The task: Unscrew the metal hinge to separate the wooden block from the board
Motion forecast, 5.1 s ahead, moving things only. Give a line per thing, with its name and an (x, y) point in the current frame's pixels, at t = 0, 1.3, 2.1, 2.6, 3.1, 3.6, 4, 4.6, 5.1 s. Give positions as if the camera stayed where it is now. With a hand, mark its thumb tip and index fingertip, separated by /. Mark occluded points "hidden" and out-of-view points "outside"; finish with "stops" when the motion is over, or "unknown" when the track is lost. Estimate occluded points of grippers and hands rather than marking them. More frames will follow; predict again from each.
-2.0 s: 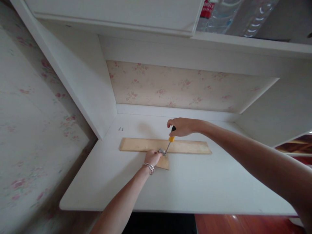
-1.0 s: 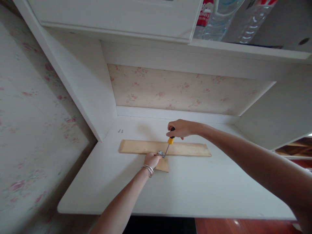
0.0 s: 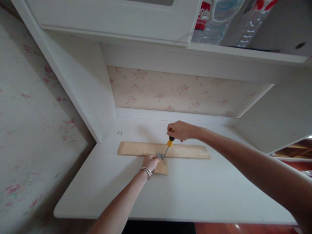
right hand: (170, 136)/(170, 135) (169, 138)/(166, 136) (167, 142)/(163, 138) (168, 144)/(162, 137) (166, 134)/(169, 131) (172, 140)/(166, 137) (172, 142)/(166, 134) (167, 133)/(172, 132) (172, 136)/(172, 134)

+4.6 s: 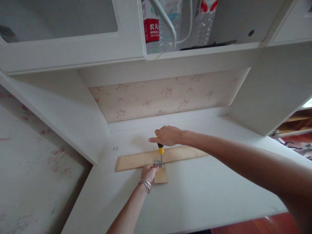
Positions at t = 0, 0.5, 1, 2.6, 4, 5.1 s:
yellow and black screwdriver: (161, 150) (162, 150) (161, 152) (162, 154) (191, 172) (191, 172)
right hand: (152, 142)/(159, 138) (158, 144)/(160, 141) (159, 150)/(159, 144) (170, 147)/(165, 151) (202, 181)/(204, 179) (200, 180)/(203, 179)

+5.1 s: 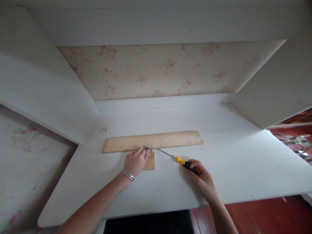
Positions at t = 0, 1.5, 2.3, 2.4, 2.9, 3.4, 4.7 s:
yellow and black screwdriver: (180, 161) (179, 161) (179, 161) (180, 161) (180, 161) (178, 151) (149, 132)
left hand: (149, 153)/(146, 155) (104, 131)/(104, 132) (115, 124)/(109, 128) (115, 124)/(109, 127) (113, 128)/(113, 127) (122, 135)/(124, 135) (135, 148)/(143, 144)
right hand: (188, 169)/(191, 169) (186, 169)/(188, 163) (186, 169)/(188, 163) (186, 169)/(188, 164) (187, 169)/(189, 163) (192, 147)/(193, 143) (154, 124)/(160, 118)

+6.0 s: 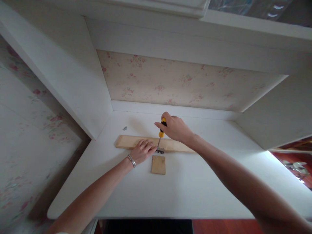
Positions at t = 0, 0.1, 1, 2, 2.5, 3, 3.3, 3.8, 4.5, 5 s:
yellow and black screwdriver: (161, 133) (161, 133) (159, 137) (161, 141) (161, 140) (164, 138) (166, 128) (196, 153) (182, 156) (182, 157)
left hand: (150, 151)/(156, 149) (150, 151)/(156, 148) (152, 151)/(156, 149) (151, 152)/(156, 149) (151, 152)/(156, 149) (151, 152)/(157, 150) (152, 150)/(157, 149) (161, 149)/(159, 151) (162, 144)/(157, 152) (160, 148)/(161, 151)
right hand: (159, 123)/(162, 120) (159, 124)/(160, 120) (157, 129)/(159, 127) (162, 134)/(161, 132) (162, 137)/(160, 130) (169, 133)/(163, 131) (174, 123)/(169, 120) (209, 157)/(207, 156) (188, 169)/(185, 163) (186, 170)/(185, 163)

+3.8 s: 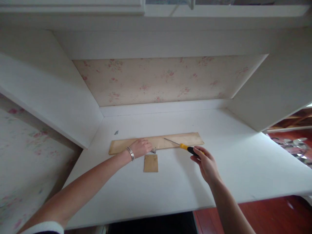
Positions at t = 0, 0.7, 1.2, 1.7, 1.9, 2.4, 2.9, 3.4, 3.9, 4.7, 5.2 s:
yellow and black screwdriver: (184, 146) (171, 152) (172, 153) (171, 153) (171, 153) (170, 152) (170, 155) (170, 155) (170, 155) hidden hidden
small metal hinge: (153, 151) (153, 148) (153, 151) (153, 147) (153, 148) (146, 153) (147, 151) (146, 153) (148, 152) (124, 134) (123, 132)
left hand: (150, 148)/(149, 150) (151, 143)/(148, 151) (149, 147)/(150, 150) (153, 144)/(150, 146) (152, 144)/(149, 146) (146, 148)/(146, 151) (144, 148)/(146, 151) (144, 149)/(146, 152) (142, 153)/(144, 152) (107, 135)/(109, 135) (109, 135)/(110, 134)
right hand: (195, 149)/(195, 148) (177, 164)/(174, 158) (176, 165)/(175, 158) (176, 165)/(175, 159) (175, 166)/(174, 159) (167, 163)/(167, 158) (147, 156)/(149, 156) (148, 153)/(148, 156) (150, 151)/(151, 155) (121, 131)/(124, 133) (120, 131)/(124, 130)

